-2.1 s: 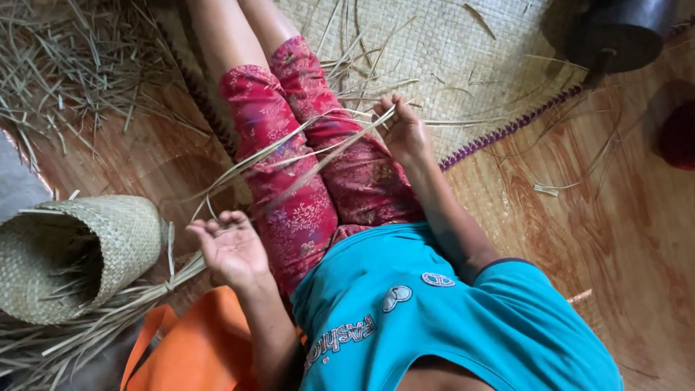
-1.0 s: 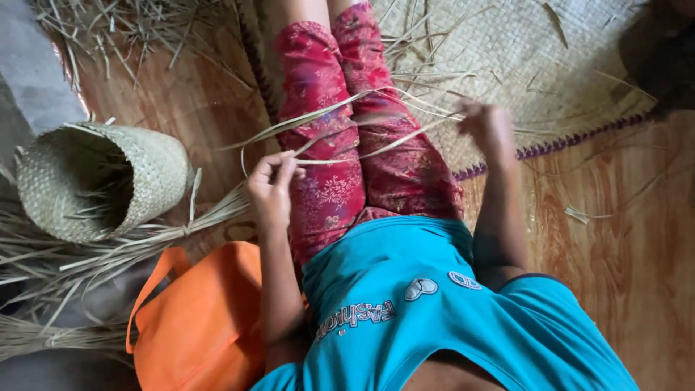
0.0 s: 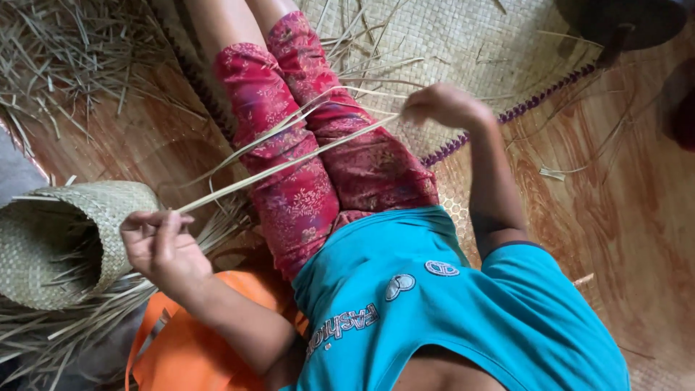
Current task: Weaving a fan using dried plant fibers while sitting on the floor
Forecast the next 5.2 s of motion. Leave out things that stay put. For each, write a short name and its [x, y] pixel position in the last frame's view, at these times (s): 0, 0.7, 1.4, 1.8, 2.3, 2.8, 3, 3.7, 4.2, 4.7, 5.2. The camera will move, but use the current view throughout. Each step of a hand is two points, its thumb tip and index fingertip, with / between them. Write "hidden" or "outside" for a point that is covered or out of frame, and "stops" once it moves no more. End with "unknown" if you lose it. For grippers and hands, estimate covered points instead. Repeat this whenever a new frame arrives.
dried fiber strip: [288, 165] [283, 163] [308, 159] [314, 162] [313, 172] [308, 174] [310, 173] [360, 201] [294, 164] [273, 184] [345, 229]
left hand: [171, 218]/[144, 214] [217, 198]/[193, 187] [311, 168]/[301, 154] [313, 166]/[311, 166] [313, 180]/[312, 174] [309, 179]/[305, 178] [305, 181]/[306, 181] [324, 232]/[337, 241] [309, 225]/[314, 219] [271, 156]/[272, 155] [321, 181]/[321, 178]
right hand: [411, 114]/[404, 113] [511, 100]/[503, 87] [313, 164]/[311, 159] [318, 161]/[319, 158] [318, 169]/[321, 167] [314, 177]/[322, 174] [315, 181]/[318, 189] [344, 226]/[336, 220] [310, 299]/[313, 303] [434, 320]/[430, 315] [341, 102]/[344, 97]

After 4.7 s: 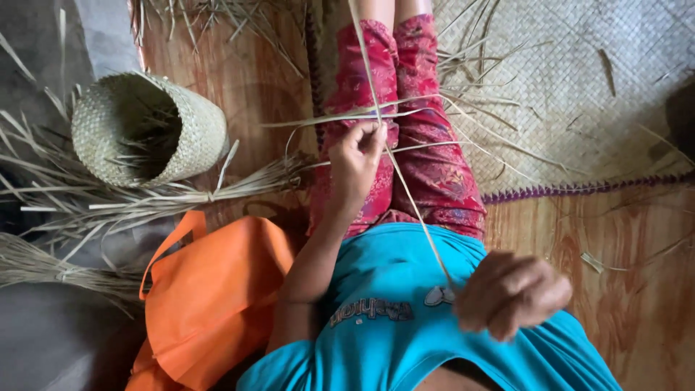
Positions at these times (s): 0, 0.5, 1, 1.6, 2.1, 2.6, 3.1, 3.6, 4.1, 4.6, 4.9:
dried fiber strip: [391, 155] [403, 229] [426, 182] [424, 176] [430, 147] [438, 142] [520, 76] [485, 106] [490, 90] stops
dried fiber strip: [407, 148] [407, 148] [407, 148] [407, 148] [407, 148] [407, 148] [407, 148] [407, 148] [407, 148] [420, 147] [383, 146]
left hand: [384, 132]/[384, 132] [403, 176]/[404, 173] [388, 190]/[388, 188] [386, 190]/[385, 188] [378, 167]/[377, 169] [381, 161]/[380, 149] [358, 148]/[360, 141] [367, 154]/[370, 150] [401, 176]/[408, 174] [406, 155]/[407, 151] [410, 159]/[413, 154]
right hand: [508, 342]/[492, 338] [463, 116]/[468, 113] [502, 94]/[509, 92] [509, 90]/[518, 89] [563, 91]/[569, 88] [567, 102]/[576, 108] [599, 111]/[593, 110] [541, 109]/[545, 108] [509, 113]/[545, 96] [425, 160]/[416, 159] [414, 166]/[410, 158]

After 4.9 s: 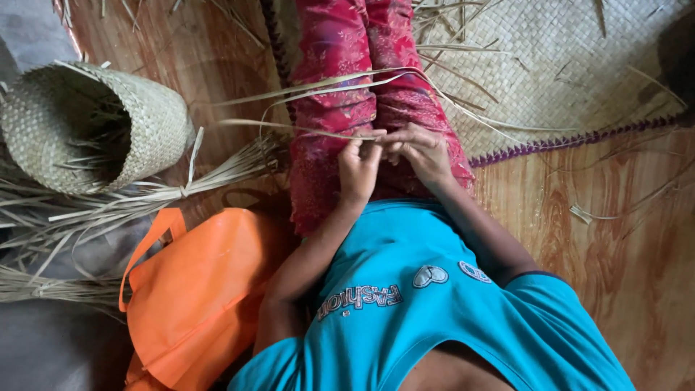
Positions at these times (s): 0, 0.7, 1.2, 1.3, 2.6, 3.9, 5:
dried fiber strip: [347, 136] [445, 88] [423, 119] [410, 121] [411, 122] [455, 60] [463, 61]
dried fiber strip: [331, 80] [331, 80] [331, 80] [331, 80] [331, 80] [331, 80] [359, 117]
left hand: [385, 139]/[387, 133] [396, 153]/[395, 147] [338, 146]/[341, 152] [327, 146]/[331, 153] [350, 132]/[344, 134] [337, 133]/[339, 126] [381, 119]/[381, 117]
right hand: [389, 146]/[384, 139] [406, 127]/[404, 131] [459, 103]/[459, 110] [465, 101]/[461, 104] [511, 89]/[508, 91] [469, 69]/[499, 51] [395, 151]/[400, 151]

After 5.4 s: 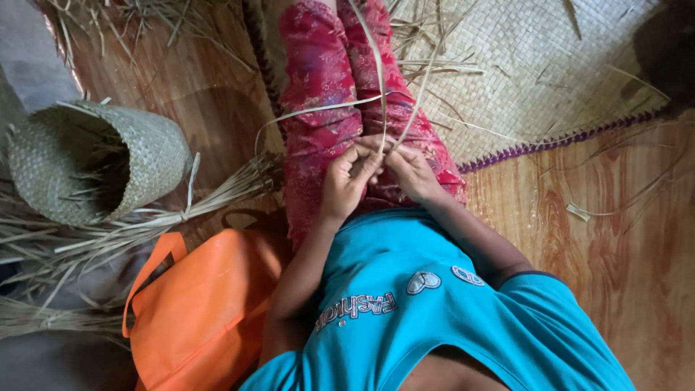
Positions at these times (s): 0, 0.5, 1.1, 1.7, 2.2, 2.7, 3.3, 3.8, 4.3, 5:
dried fiber strip: [386, 136] [369, 129] [358, 122] [374, 119] [398, 119] [356, 142] [359, 142] [352, 136] [365, 145] hidden
left hand: [380, 157]/[383, 160] [301, 151]/[302, 152] [230, 153]/[239, 152] [254, 141]/[269, 147] [307, 147]/[306, 137] [336, 141]/[337, 139] [308, 140]/[311, 138] [245, 142]/[250, 142] [255, 172]/[252, 163] [47, 277]/[28, 265]
right hand: [373, 145]/[363, 161] [431, 105]/[424, 104] [456, 94]/[452, 87] [485, 87]/[483, 82] [523, 77]/[521, 69] [354, 154]/[352, 132] [382, 149]/[382, 145] [448, 133]/[444, 133] [503, 123]/[491, 119] [456, 55]/[454, 39]

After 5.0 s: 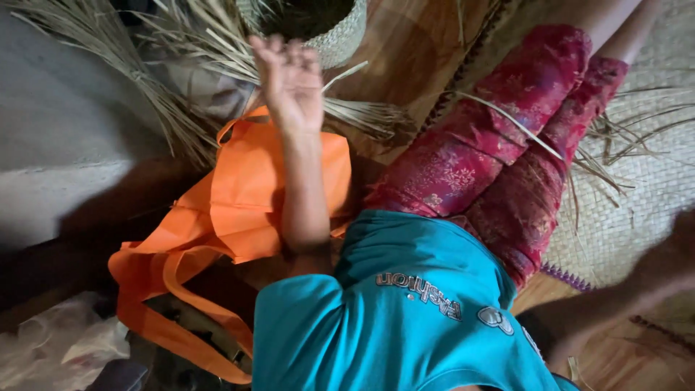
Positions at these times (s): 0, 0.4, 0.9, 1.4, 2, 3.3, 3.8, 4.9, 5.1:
tied bundle of dried fibers: [324, 105] [332, 103] [315, 99] [332, 93] [333, 94] [338, 96] [309, 87] [327, 93] [327, 93]
left hand: [269, 59]/[265, 38] [314, 71]/[316, 78] [298, 79]/[290, 82] [311, 79]/[302, 84] [311, 86]/[306, 95] [324, 86]/[315, 93] [301, 76]/[291, 81] [449, 112]/[453, 100] [525, 169]/[528, 161]
right hand: [663, 205]/[679, 194] [397, 120]/[395, 112] [370, 132]/[367, 100] [379, 118]/[393, 105] [387, 126]/[394, 98] [343, 104]/[350, 103] [398, 114]/[406, 112] [505, 174]/[505, 172] [558, 151]/[569, 139]

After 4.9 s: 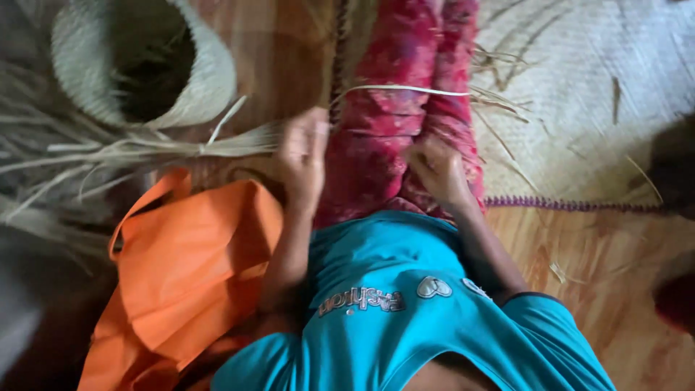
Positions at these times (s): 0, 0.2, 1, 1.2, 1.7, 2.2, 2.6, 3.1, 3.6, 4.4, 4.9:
dried fiber strip: [396, 87] [396, 87] [428, 143] [428, 157] [424, 146] [439, 111] [485, 132] [452, 126] [428, 118] [437, 125] [423, 142]
left hand: [323, 126]/[321, 113] [419, 143]/[420, 133] [428, 121]/[432, 123] [434, 127]/[440, 126] [435, 126]/[440, 129] [451, 148]/[449, 143] [450, 164]/[446, 162] [349, 122]/[350, 128] [288, 90]/[297, 98] [297, 124]/[295, 118] [296, 129]/[299, 124]
right hand: [405, 154]/[404, 153] [441, 111]/[445, 98] [450, 170]/[455, 133] [452, 160]/[455, 141] [427, 171]/[446, 129] [460, 146]/[452, 142] [463, 142]/[457, 147] [526, 127]/[518, 125] [521, 134]/[517, 126] [537, 140]/[531, 130] [548, 145]/[541, 136]

